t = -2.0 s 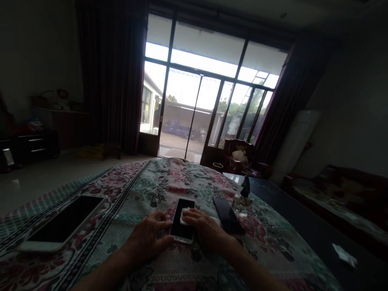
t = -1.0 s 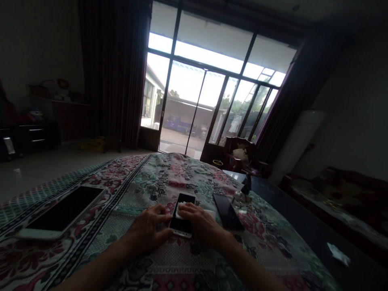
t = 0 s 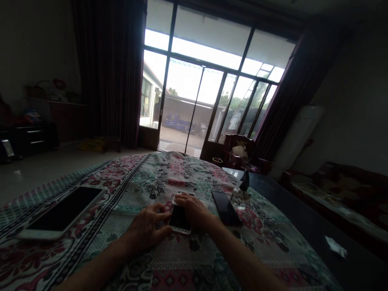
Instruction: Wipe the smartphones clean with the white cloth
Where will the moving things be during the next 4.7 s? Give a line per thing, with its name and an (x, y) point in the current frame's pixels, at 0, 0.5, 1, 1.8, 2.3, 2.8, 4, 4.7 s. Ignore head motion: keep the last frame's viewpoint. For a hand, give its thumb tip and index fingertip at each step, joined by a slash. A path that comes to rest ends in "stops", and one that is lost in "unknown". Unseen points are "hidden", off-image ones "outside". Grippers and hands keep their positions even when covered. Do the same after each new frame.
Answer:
white cloth: (179, 200) (188, 205) (190, 208) (189, 208) (186, 204) hidden (184, 220) (195, 216)
right hand: (183, 208)/(172, 207) (187, 216)/(178, 209) (191, 216)/(181, 208) (189, 219)/(179, 210) (178, 207)/(172, 210) unknown

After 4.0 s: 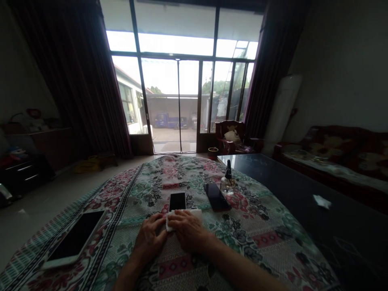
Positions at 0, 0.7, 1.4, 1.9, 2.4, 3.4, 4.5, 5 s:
white cloth: (179, 218) (188, 212) (190, 213) (187, 215) (184, 216) (184, 208) (181, 195) (179, 202)
right hand: (174, 231)/(166, 231) (187, 221)/(179, 223) (187, 222)/(183, 226) unknown

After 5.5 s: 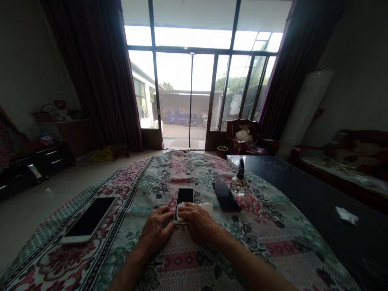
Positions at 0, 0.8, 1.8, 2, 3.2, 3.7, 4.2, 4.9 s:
white smartphone with black screen: (185, 205) (185, 205) (178, 207) (178, 209) (177, 214) (180, 214) (182, 211) (184, 211)
white cloth: (186, 212) (183, 189) (194, 196) (193, 198) (180, 188) (181, 195) (185, 193) (179, 192)
left hand: (172, 221)/(176, 214) (182, 221)/(177, 206) (158, 215)/(159, 201) (156, 212)/(159, 200) (165, 217)/(169, 199) (166, 222)/(171, 206) (172, 220)/(173, 202) (173, 218)/(175, 200)
right hand: (185, 219)/(177, 221) (182, 190)/(178, 195) (195, 203)/(191, 205) (195, 209)/(191, 210) (179, 191)/(178, 197) (185, 200)/(178, 199) (188, 196)/(182, 198) (184, 194)/(178, 196)

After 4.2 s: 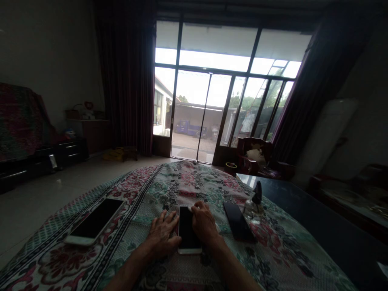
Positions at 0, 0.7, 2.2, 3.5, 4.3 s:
white cloth: (193, 209) (187, 206) (192, 206) (187, 209) (185, 212)
right hand: (196, 213)/(190, 214) (193, 209)/(186, 211) (193, 207)/(187, 209) (189, 210)/(182, 213) (187, 213)/(180, 215)

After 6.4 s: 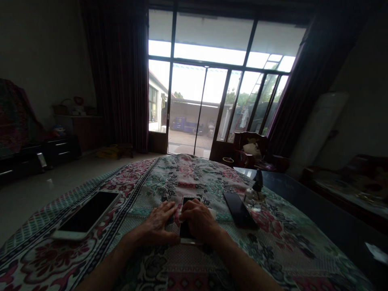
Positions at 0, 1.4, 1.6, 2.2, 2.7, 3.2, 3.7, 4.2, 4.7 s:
white smartphone with black screen: (190, 220) (191, 217) (190, 217) (191, 218) (191, 218) (192, 214) (193, 208) stops
white cloth: (183, 216) (184, 228) (183, 228) (183, 230) (182, 233) (184, 228) (186, 220) (188, 220) (189, 220)
left hand: (177, 239)/(178, 207) (176, 240)/(177, 207) (175, 240)/(178, 207) (167, 224)/(183, 212) (168, 223)/(182, 212) (171, 220)/(184, 208) (174, 211)/(185, 202) stops
right hand: (186, 218)/(177, 223) (189, 230)/(178, 236) (189, 231)/(179, 237) (190, 232)/(180, 241) (189, 237)/(180, 244) (187, 237)/(182, 240) (190, 225)/(185, 230) (192, 225)/(185, 231) (196, 225)/(187, 234)

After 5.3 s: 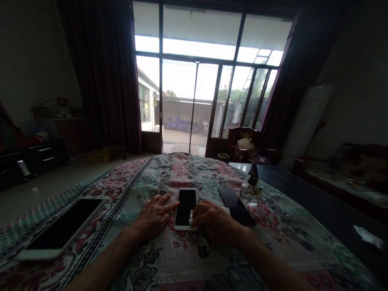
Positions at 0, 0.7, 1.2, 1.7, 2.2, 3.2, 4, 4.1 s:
white cloth: (193, 218) (193, 221) (197, 214) (196, 205) (196, 190) (199, 193) (198, 202) (199, 206)
right hand: (204, 222)/(191, 230) (205, 224)/(192, 233) (207, 218)/(193, 224) (202, 207)/(191, 211) (197, 193)/(191, 194) (200, 194)/(194, 195) (203, 204)/(194, 206) (204, 207)/(194, 209)

